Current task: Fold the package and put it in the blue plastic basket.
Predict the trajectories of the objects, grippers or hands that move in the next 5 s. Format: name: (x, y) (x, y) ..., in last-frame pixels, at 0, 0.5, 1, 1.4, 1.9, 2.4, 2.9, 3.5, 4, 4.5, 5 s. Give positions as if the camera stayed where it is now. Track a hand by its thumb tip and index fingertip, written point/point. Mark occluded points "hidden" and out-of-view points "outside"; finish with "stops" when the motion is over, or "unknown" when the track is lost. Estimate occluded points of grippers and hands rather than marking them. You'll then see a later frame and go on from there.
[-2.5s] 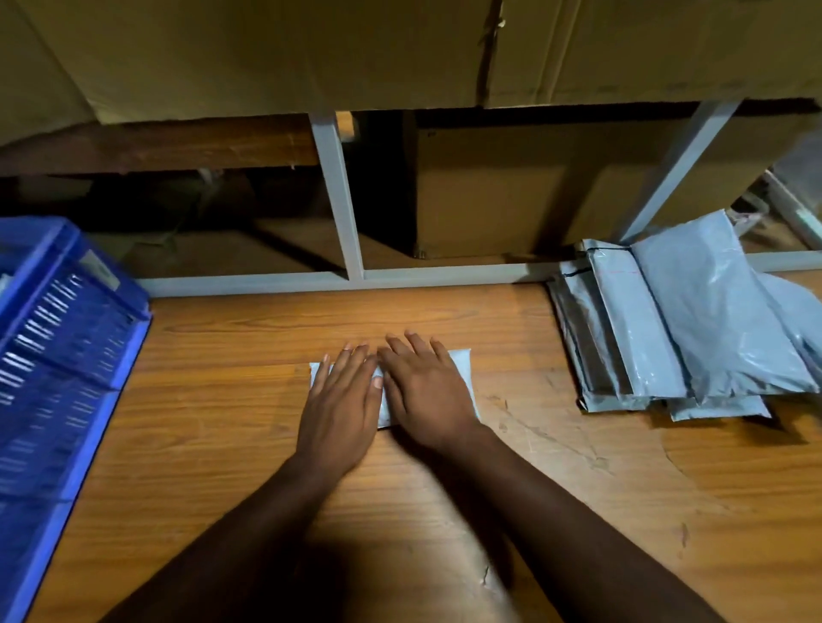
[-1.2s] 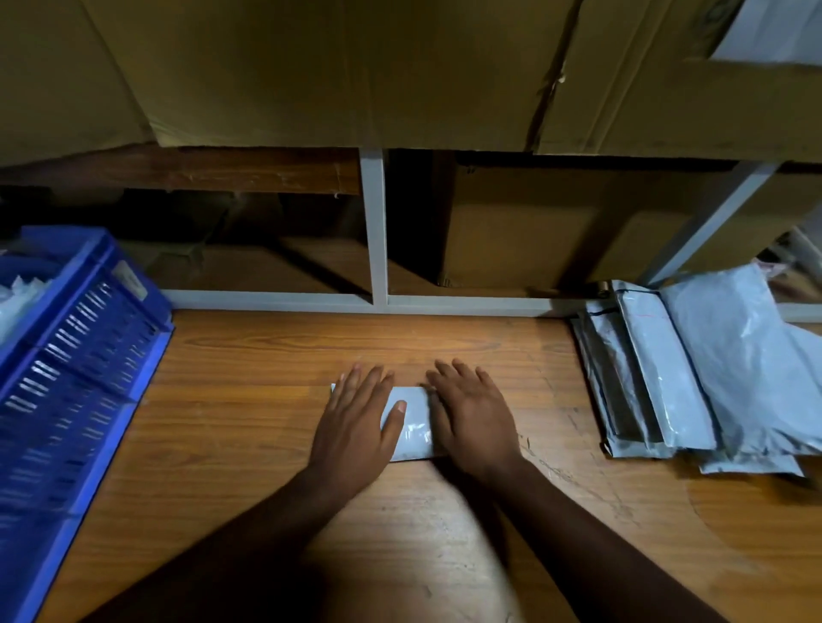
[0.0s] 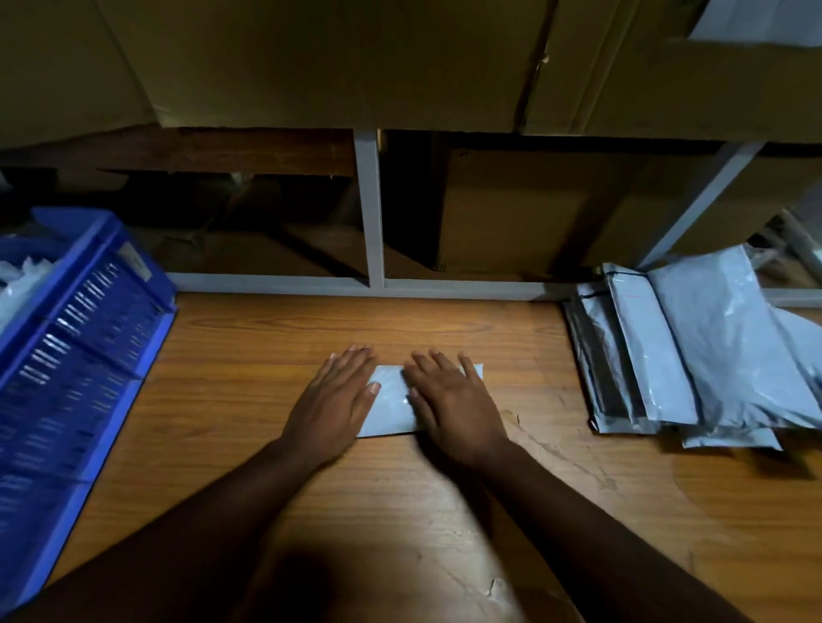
left hand: (373, 382)/(375, 351) (394, 405)/(394, 358) (394, 399)/(387, 355) (402, 380)/(395, 346) (407, 348)/(391, 322) (396, 353)/(384, 326) (395, 362)/(378, 339) (385, 393)/(378, 372) (355, 443)/(365, 419) (398, 383)/(388, 367) (389, 386)/(382, 355)
right hand: (415, 390)/(408, 366) (408, 402)/(404, 369) (405, 392)/(401, 360) (435, 372)/(435, 354) (418, 346)/(427, 318) (427, 346)/(434, 327) (426, 363)/(434, 344) (443, 392)/(445, 369) (463, 426)/(459, 409) (414, 378)/(419, 355) (409, 376)/(415, 351)

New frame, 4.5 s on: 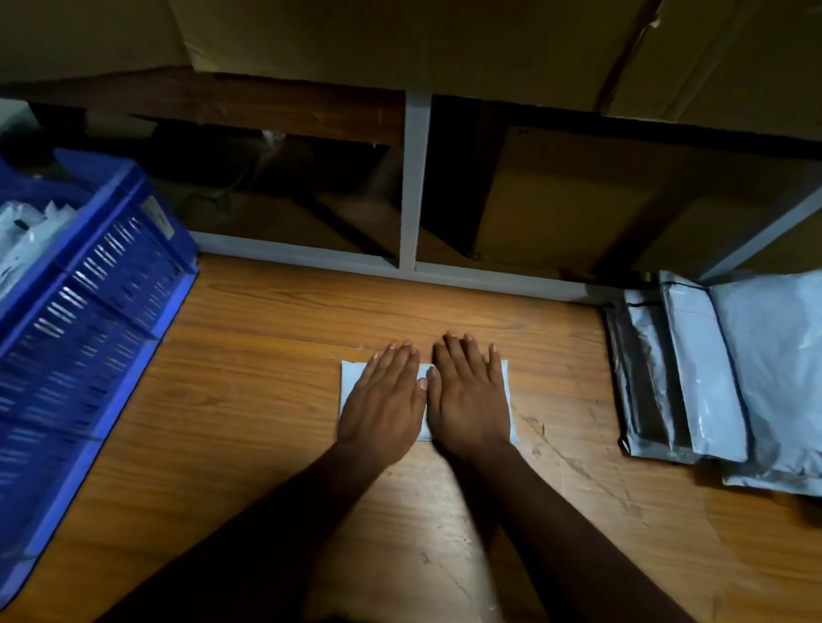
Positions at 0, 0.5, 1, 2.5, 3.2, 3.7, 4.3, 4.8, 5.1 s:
small grey plastic mailer package: (425, 401) (423, 399) (420, 400) (426, 399) (427, 403) (419, 404) (373, 420) (136, 328) outside
left hand: (420, 376)/(409, 356) (410, 376)/(405, 343) (415, 380)/(393, 341) (423, 391)/(417, 361) (395, 396)/(370, 343) (380, 398)/(359, 344) (331, 412)/(333, 384) outside/(14, 197) (8, 316)/(21, 267)
right hand: (436, 371)/(444, 347) (432, 369)/(439, 342) (436, 377)/(446, 344) (443, 387)/(441, 362) (472, 416)/(493, 367) (483, 414)/(495, 367) (389, 437)/(395, 385) (134, 331)/(161, 327) outside/(22, 290)

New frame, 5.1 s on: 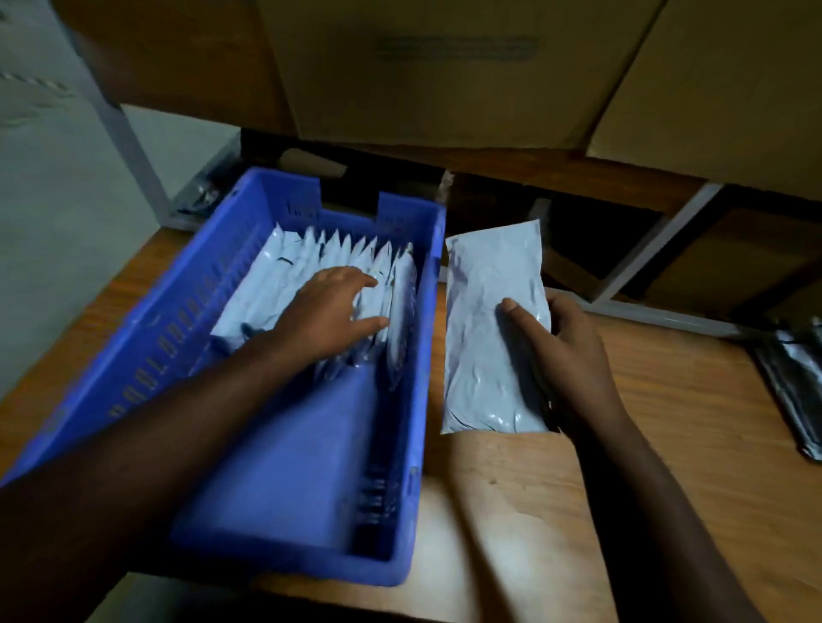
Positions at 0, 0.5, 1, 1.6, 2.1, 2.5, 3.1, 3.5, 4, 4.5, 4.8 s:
small grey plastic mailer package: (496, 329) (434, 302) (404, 299) (397, 309) (401, 313) (403, 304) (396, 307) (393, 308) (384, 334) hidden hidden
left hand: (385, 322)/(373, 283) (391, 332)/(399, 307) (361, 332)/(386, 301) (325, 281)/(285, 249) (326, 285)/(285, 253) (324, 285)/(281, 249) (320, 285)/(286, 246) (316, 287)/(284, 248) (447, 263)/(458, 241) (747, 377)/(751, 358) outside
right hand: (507, 301)/(516, 303) (424, 284)/(447, 265) (382, 274)/(384, 274) (384, 298)/(388, 289) (372, 294)/(410, 287) (363, 303)/(394, 281) (365, 259)/(404, 261) (365, 279)/(400, 278) (510, 255)/(491, 244) (799, 403)/(782, 395) outside

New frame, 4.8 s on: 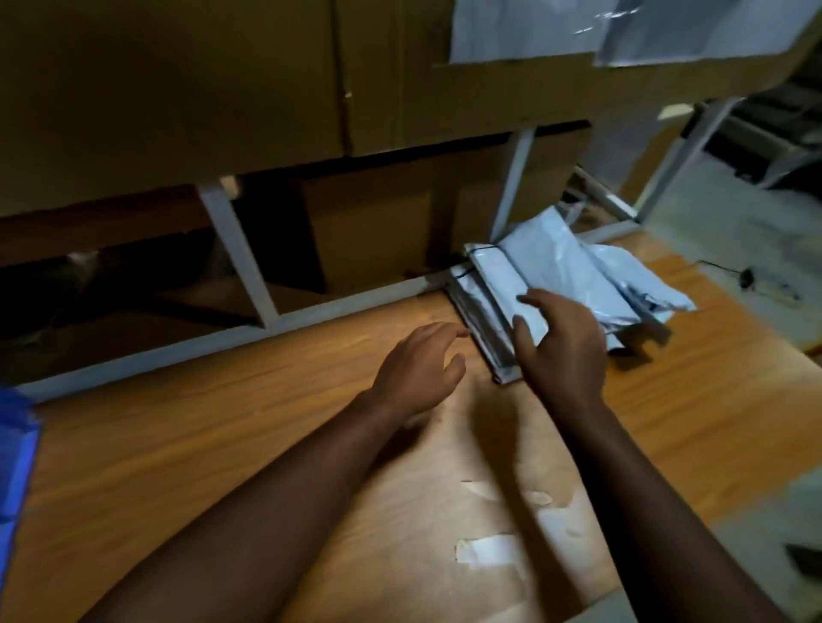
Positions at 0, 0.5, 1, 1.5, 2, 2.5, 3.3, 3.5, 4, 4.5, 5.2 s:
grey plastic mailer package with black seal: (565, 270) (554, 272) (362, 421) (363, 424) (365, 426) (367, 431) (363, 431) (367, 429) (366, 435) stops
left hand: (461, 352)/(467, 328) (482, 332)/(491, 306) (341, 428)/(327, 403) (352, 421)/(337, 395) (342, 415)/(329, 397) (334, 419)/(320, 395) (338, 422)/(321, 398) (359, 407)/(337, 382) (371, 413)/(354, 390) (371, 415)/(355, 389) (349, 425)/(324, 401)
right hand: (522, 319)/(523, 299) (549, 308)/(564, 276) (389, 434)/(368, 410) (379, 412)/(370, 388) (356, 408)/(348, 390) (350, 413)/(345, 386) (343, 413)/(337, 394) (379, 392)/(376, 376) (382, 396)/(377, 377) (377, 400)/(368, 384) (363, 424)/(358, 394)

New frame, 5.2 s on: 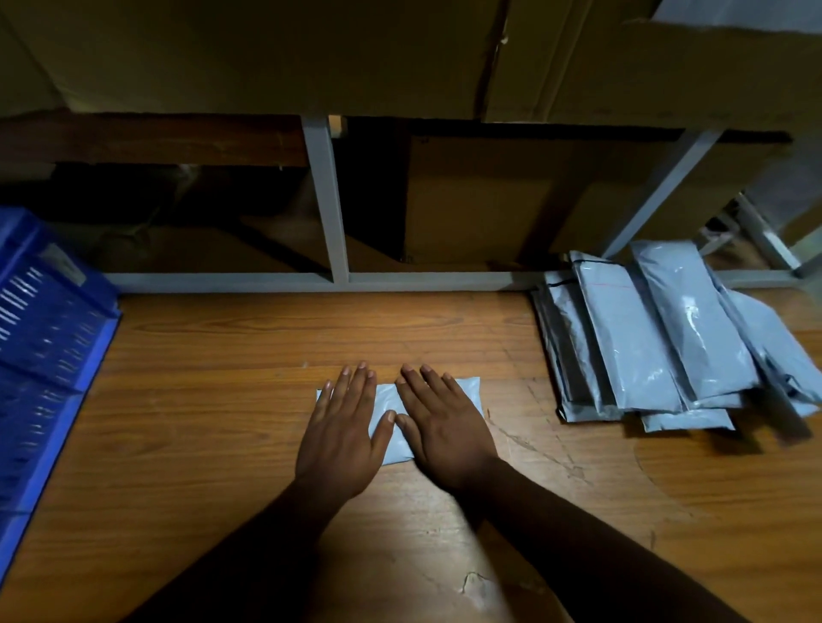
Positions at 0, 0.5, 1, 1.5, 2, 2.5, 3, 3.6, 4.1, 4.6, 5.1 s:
grey plastic mailer package with black seal: (398, 421) (397, 423) (397, 421) (382, 375) (379, 412) (392, 409) (390, 410) (392, 410) (398, 412) (385, 418) (324, 471)
left hand: (388, 412)/(369, 376) (388, 415)/(362, 374) (348, 401)/(337, 373) (302, 368)/(309, 341) (334, 425)/(340, 416) (376, 402)/(376, 369) (378, 405)/(369, 368) (385, 412)/(358, 363) (387, 419)/(341, 359) (370, 461)/(340, 375) (286, 470)/(289, 389)
right hand: (402, 415)/(405, 380) (410, 415)/(414, 374) (452, 394)/(451, 382) (472, 368)/(464, 359) (429, 398)/(428, 387) (389, 399)/(391, 363) (394, 395)/(399, 358) (422, 404)/(438, 360) (435, 414)/(462, 365) (419, 436)/(438, 373) (321, 460)/(335, 433)

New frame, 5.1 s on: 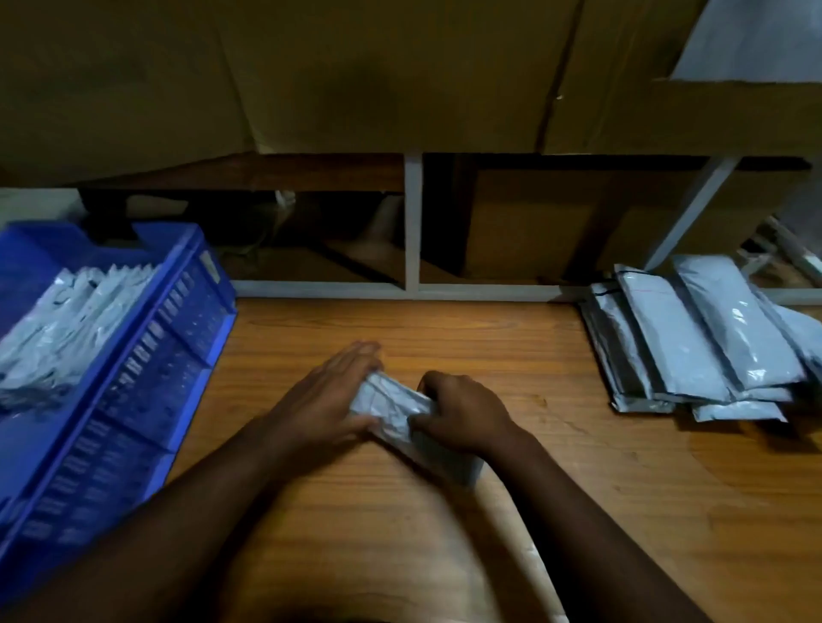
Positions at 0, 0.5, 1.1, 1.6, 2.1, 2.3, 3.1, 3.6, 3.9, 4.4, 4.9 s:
grey plastic mailer package with black seal: (414, 425) (214, 353) (102, 349) (55, 306) (134, 320) (135, 320) (123, 326) (154, 333) (127, 329) hidden hidden
left hand: (384, 421)/(387, 357) (81, 322)/(98, 293) (150, 362)/(183, 314) (145, 353)/(199, 309) (146, 345)/(181, 314) (145, 347)/(179, 309) (120, 340)/(163, 290) (165, 300)/(206, 288) (140, 300)/(172, 281) (60, 307)/(93, 291) (432, 352)/(446, 340)
right hand: (411, 416)/(420, 398) (214, 347)/(240, 332) (98, 332)/(138, 308) (49, 298)/(79, 256) (136, 299)/(148, 286) (134, 297)/(154, 287) (107, 335)/(132, 325) (92, 370)/(126, 330) (78, 362)/(109, 351) (95, 330)/(113, 303) (479, 383)/(479, 368)

